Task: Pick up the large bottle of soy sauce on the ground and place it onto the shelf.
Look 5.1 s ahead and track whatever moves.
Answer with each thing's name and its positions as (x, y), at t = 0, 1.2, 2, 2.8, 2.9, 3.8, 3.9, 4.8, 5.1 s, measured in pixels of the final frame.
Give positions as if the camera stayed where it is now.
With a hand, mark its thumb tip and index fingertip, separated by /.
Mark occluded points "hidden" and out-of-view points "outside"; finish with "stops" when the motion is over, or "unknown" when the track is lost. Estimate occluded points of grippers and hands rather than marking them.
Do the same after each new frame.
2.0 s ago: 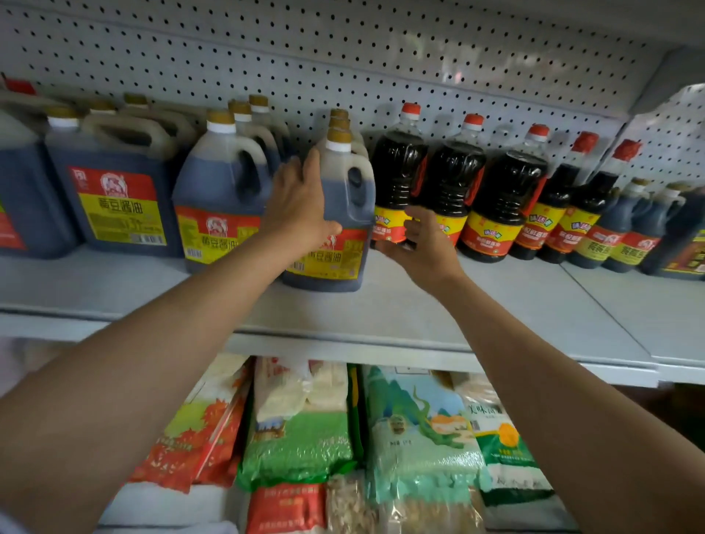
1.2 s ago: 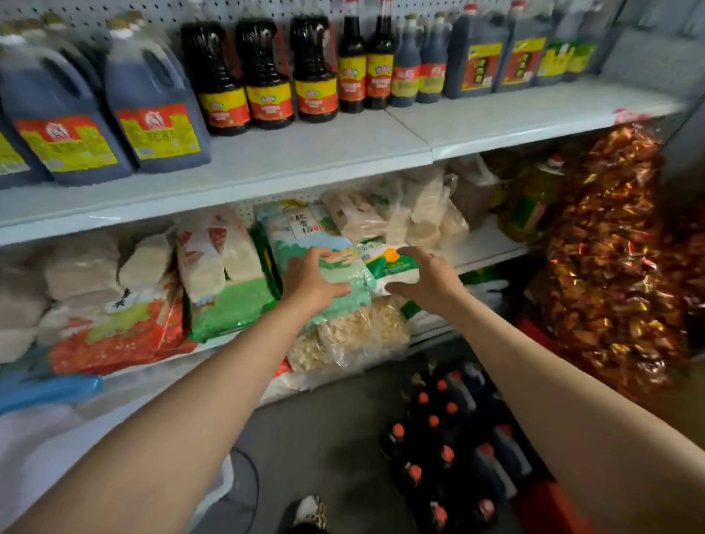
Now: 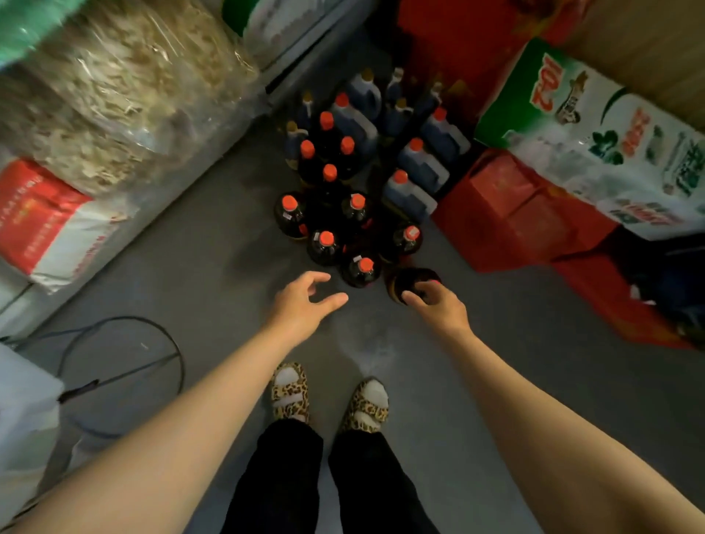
large red-capped soy sauce bottle: (412, 284) (417, 292) (420, 287) (366, 350) (290, 343) hidden hidden hidden hidden
left hand: (346, 295)/(332, 278) (421, 303)/(422, 267) (435, 281)/(431, 263) (376, 283)/(366, 265) (257, 236)/(299, 239) unknown
right hand: (405, 291)/(416, 284) (423, 301)/(429, 291) (430, 290)/(434, 282) (385, 310)/(399, 322) (311, 275)/(332, 293) unknown

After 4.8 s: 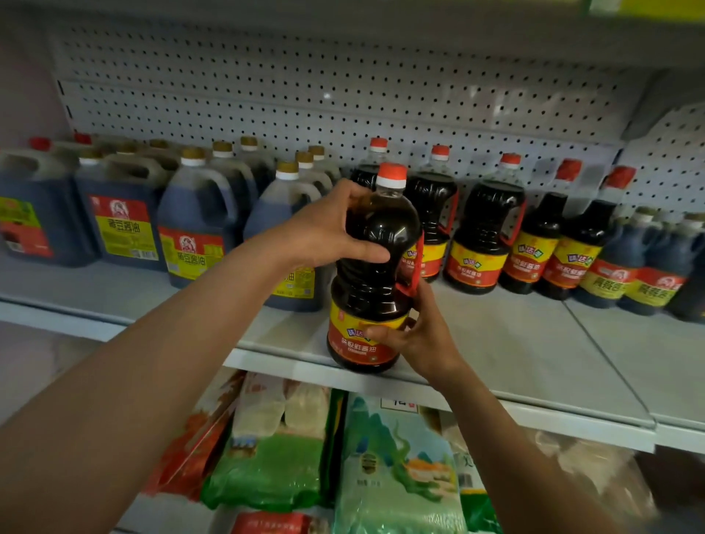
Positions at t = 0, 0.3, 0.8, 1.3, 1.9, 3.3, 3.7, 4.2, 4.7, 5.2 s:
large red-capped soy sauce bottle: (374, 273) (379, 252) (393, 240) (388, 230) (329, 249) hidden hidden hidden hidden hidden
left hand: (385, 257)/(371, 200) (390, 243)/(381, 178) (385, 239)/(376, 183) (381, 229)/(373, 177) (380, 235)/(349, 180) outside outside outside outside outside
right hand: (362, 334)/(393, 274) (366, 313)/(396, 265) (367, 308)/(397, 260) (364, 290)/(394, 250) (379, 300)/(420, 272) unknown

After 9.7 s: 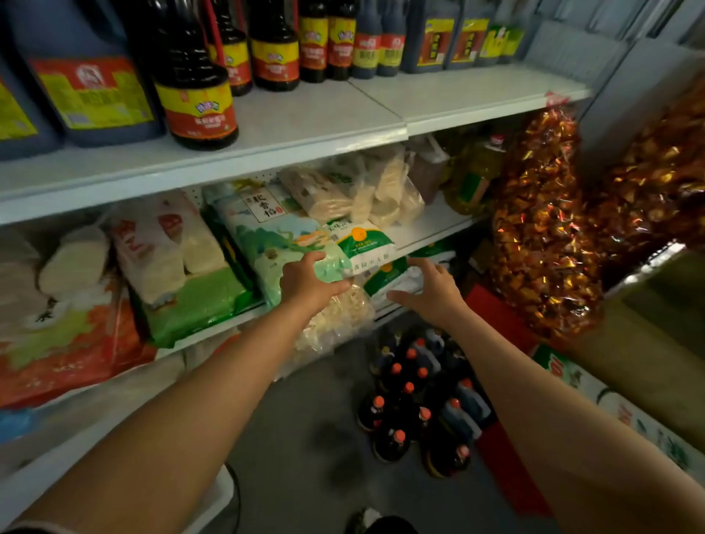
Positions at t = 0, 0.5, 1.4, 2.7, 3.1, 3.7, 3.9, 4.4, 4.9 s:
large red-capped soy sauce bottle: (391, 443) (391, 443) (395, 441) (397, 453) (422, 426) (458, 232) (396, 107) outside outside
left hand: (350, 282)/(323, 257) (404, 392)/(380, 369) (390, 450)/(384, 427) (397, 442)/(392, 432) (425, 407)/(412, 401) (453, 207)/(404, 195) (399, 91)/(353, 75) outside (271, 2)/outside
right hand: (388, 295)/(409, 264) (447, 408)/(464, 395) (403, 452)/(406, 442) (406, 442)/(401, 459) (430, 412)/(424, 427) (442, 216)/(427, 234) (390, 98)/(380, 129) outside/(279, 17) (276, 92)/(275, 43)

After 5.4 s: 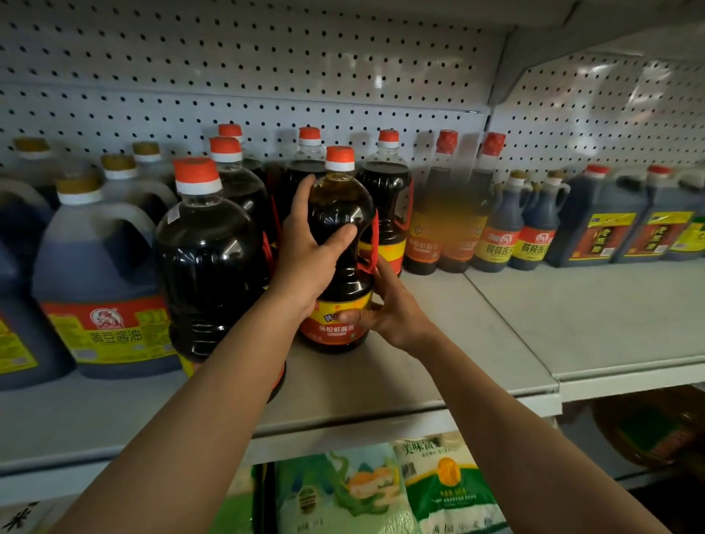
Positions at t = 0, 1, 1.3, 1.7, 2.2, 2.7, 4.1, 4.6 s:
large red-capped soy sauce bottle: (337, 253) (366, 189) stops
left hand: (351, 226)/(312, 173) outside outside outside outside outside outside outside
right hand: (342, 317)/(360, 252) outside outside outside outside outside outside outside

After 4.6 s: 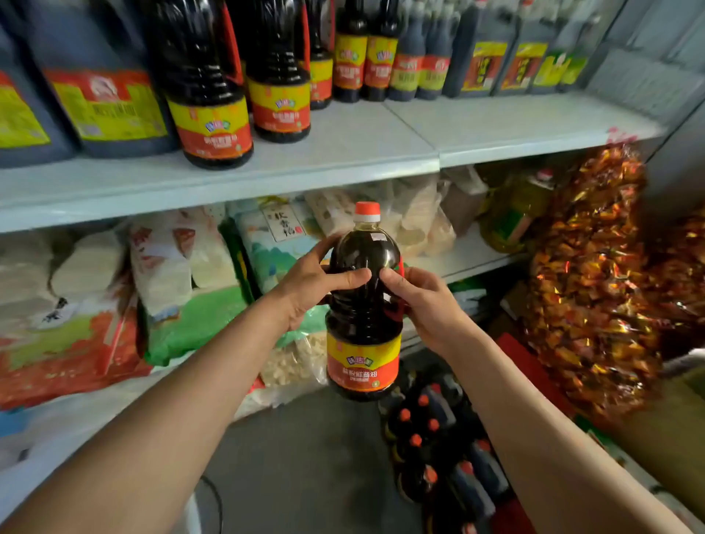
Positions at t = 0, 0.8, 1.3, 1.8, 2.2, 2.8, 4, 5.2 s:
large red-capped soy sauce bottle: (363, 306) (321, 39) (313, 61) (306, 62) (298, 59) (306, 55) hidden hidden
left hand: (374, 280)/(355, 237) (339, 23)/outside (318, 50)/outside (312, 47)/outside (303, 41)/outside (325, 57)/outside (533, 472)/(511, 433) outside/(467, 510)
right hand: (376, 271)/(374, 281) (329, 28)/(309, 30) (318, 136)/(317, 71) (311, 145)/(314, 84) (304, 136)/(308, 77) (351, 145)/(372, 105) (584, 499)/(598, 479) outside

